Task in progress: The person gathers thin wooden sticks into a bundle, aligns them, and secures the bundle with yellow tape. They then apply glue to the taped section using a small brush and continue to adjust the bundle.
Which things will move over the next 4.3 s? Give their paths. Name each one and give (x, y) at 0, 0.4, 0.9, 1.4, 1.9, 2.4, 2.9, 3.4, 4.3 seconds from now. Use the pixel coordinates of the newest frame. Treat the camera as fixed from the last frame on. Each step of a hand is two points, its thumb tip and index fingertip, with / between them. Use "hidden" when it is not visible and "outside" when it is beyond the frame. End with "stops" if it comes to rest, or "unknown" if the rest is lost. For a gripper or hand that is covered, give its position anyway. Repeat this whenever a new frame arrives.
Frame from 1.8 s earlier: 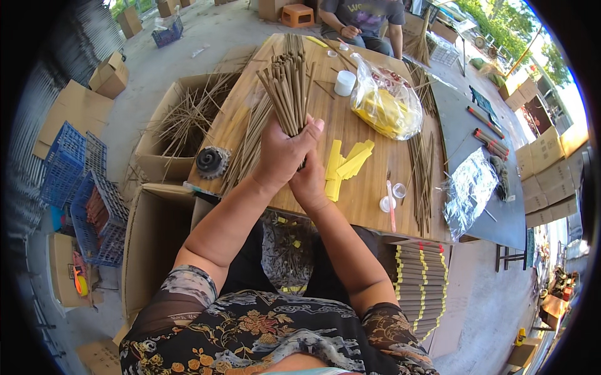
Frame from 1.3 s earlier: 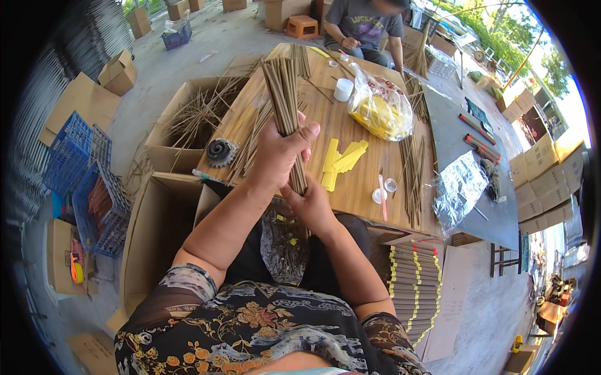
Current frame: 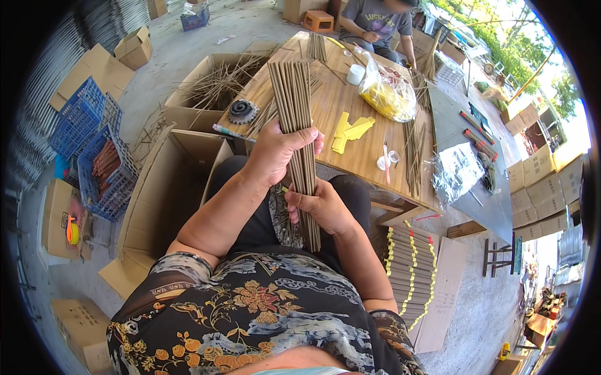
bundle of thin wooden sticks: (301, 157) (297, 164) (295, 163) (299, 157) (296, 158) (306, 160) (313, 146) (300, 148) (291, 157)
left hand: (314, 131)/(315, 124) (301, 137)/(316, 121) (307, 144)/(310, 130) (282, 111)/(272, 98) (279, 96)/(280, 101) (154, 24)/(162, 23) (224, 64)/(221, 59) (316, 122)/(313, 128) (302, 105)/(299, 118)
right hand: (289, 196)/(290, 195) (297, 199)/(289, 205) (289, 207)/(289, 205) (291, 193)/(298, 195) (290, 196)/(297, 195) (298, 191)/(301, 191) (303, 182)/(305, 185) (289, 185)/(296, 183) (287, 188)/(289, 193)

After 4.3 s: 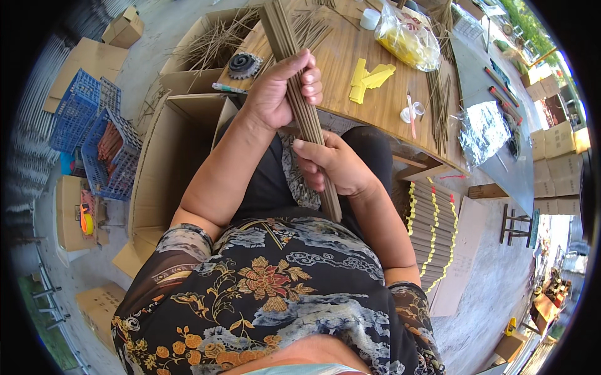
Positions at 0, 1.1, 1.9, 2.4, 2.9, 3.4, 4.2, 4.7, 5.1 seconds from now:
bundle of thin wooden sticks: (302, 111) (297, 115) (293, 122) (288, 116) (287, 125) (285, 121) (286, 122) (282, 118) (281, 115)
left hand: (310, 49)/(309, 64) (306, 62)/(301, 79) (293, 59)/(298, 76) (298, 65)/(296, 79) (289, 64)/(285, 79) stops
right hand: (299, 148)/(303, 154) (289, 151)/(299, 156) (285, 160)/(294, 165) (280, 157)/(296, 159) (279, 162)/(293, 166) (279, 164)/(288, 168) (277, 166)/(291, 170) (277, 159)/(292, 161) (280, 154)/(294, 158)

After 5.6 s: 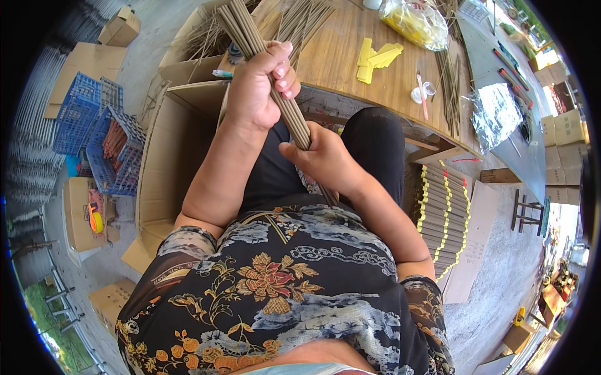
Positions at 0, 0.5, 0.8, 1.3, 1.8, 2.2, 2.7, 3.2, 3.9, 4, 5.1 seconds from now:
bundle of thin wooden sticks: (285, 101) (285, 104) (284, 99) (282, 97) (286, 97) (283, 97) (279, 87) (273, 84) (272, 86) (272, 86) (198, 64)
left hand: (284, 45)/(281, 51) (276, 42)/(275, 52) (283, 47)/(277, 60) (277, 45)/(276, 53) (275, 39)/(276, 48) (278, 40)/(281, 50) (266, 39)/(283, 46) (220, 21)/(239, 20) (250, 27)/(260, 41) (251, 26)/(258, 45) (137, 21)/(143, 34)
right hand: (283, 147)/(300, 146) (284, 156)/(299, 158) (286, 143)/(301, 145) (282, 145)/(297, 149) (284, 144)/(298, 150) (283, 144)/(297, 145) (292, 136)/(305, 135) (286, 142)/(298, 142) (287, 137)/(302, 125) (288, 138)/(301, 122) (312, 138)/(317, 131)

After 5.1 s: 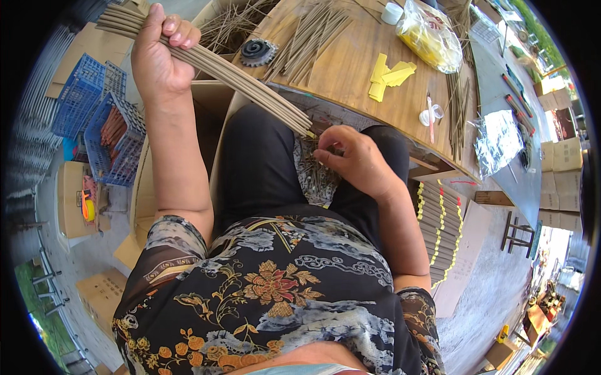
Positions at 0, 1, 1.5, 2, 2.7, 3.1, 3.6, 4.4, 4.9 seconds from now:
bundle of thin wooden sticks: (214, 66) (260, 87) (286, 99) (290, 105) (293, 112) (298, 113) (293, 106) (280, 97) (244, 80)
left hand: (154, 10)/(158, 25) (234, 15)/(239, 29) (289, 43)/(287, 62) (294, 49)/(291, 67) (294, 53)/(293, 73) (295, 51)/(296, 71) (301, 59)/(297, 82) (276, 53)/(280, 75) (204, 36)/(212, 53)
right hand: (321, 154)/(327, 148) (261, 130)/(269, 124) (286, 138)/(301, 141) (291, 143)/(306, 148) (286, 153)/(304, 159) (290, 151)/(305, 160) (290, 149)/(303, 148) (309, 136)/(316, 133) (369, 164)/(372, 157)

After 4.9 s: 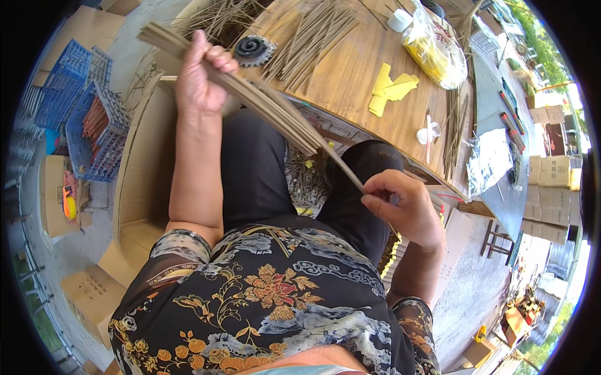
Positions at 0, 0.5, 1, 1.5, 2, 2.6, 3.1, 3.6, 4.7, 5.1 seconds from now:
bundle of thin wooden sticks: (238, 87) (250, 93) (336, 134) (328, 108) (312, 121) (303, 127) (291, 117) (285, 110) (252, 81) (257, 79)
thin wooden stick: (322, 145) (339, 59) (346, 83) (343, 66) (343, 66) (343, 66) (343, 66) (343, 66) (343, 66) hidden
thin wooden stick: hidden hidden hidden hidden hidden hidden hidden hidden (354, 82) (315, 73)
left hand: (195, 33)/(203, 55) (229, 37)/(232, 60) (376, 106)/(356, 117) (369, 30)/(345, 53) (330, 41)/(323, 70) (311, 72)/(307, 103) (300, 76)/(307, 98) (298, 76)/(302, 96) (241, 31)/(242, 56) (252, 33)/(252, 59)
right hand: (368, 193)/(371, 185) (336, 69)/(340, 67) (317, 106)/(325, 89) (338, 118)/(336, 106) (297, 161)/(310, 171) (292, 174)/(304, 174) (308, 164)/(322, 159) (313, 157)/(321, 154) (354, 81)/(355, 87) (327, 67)/(323, 64)

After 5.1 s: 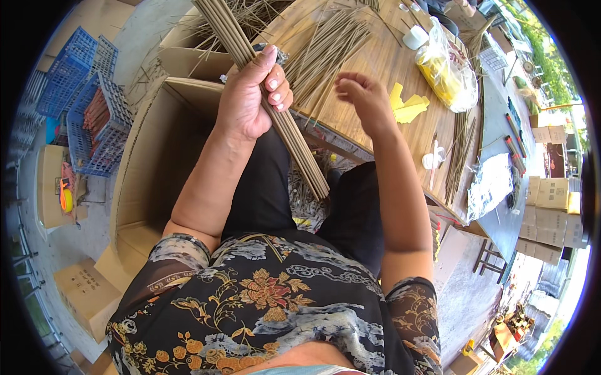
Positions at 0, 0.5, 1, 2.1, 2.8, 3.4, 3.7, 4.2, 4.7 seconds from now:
bundle of thin wooden sticks: (269, 97) (297, 136) (310, 161) (297, 146) (290, 140) (286, 139) (286, 140) (283, 143) (288, 141)
left hand: (268, 45)/(266, 74) (309, 65)/(308, 95) (326, 80)/(319, 109) (318, 89)/(306, 115) (308, 104)/(306, 133) (295, 93)/(299, 125) (297, 101)/(299, 136) (298, 101)/(302, 127) (303, 101)/(309, 123)
right hand: (342, 85)/(337, 80) (285, 183)/(295, 188) (293, 211)/(304, 216) (293, 189)/(309, 189) (300, 183)/(318, 179) (294, 190)/(310, 191) (293, 191)/(310, 188) (307, 187)/(321, 178) (310, 191)/(320, 182)

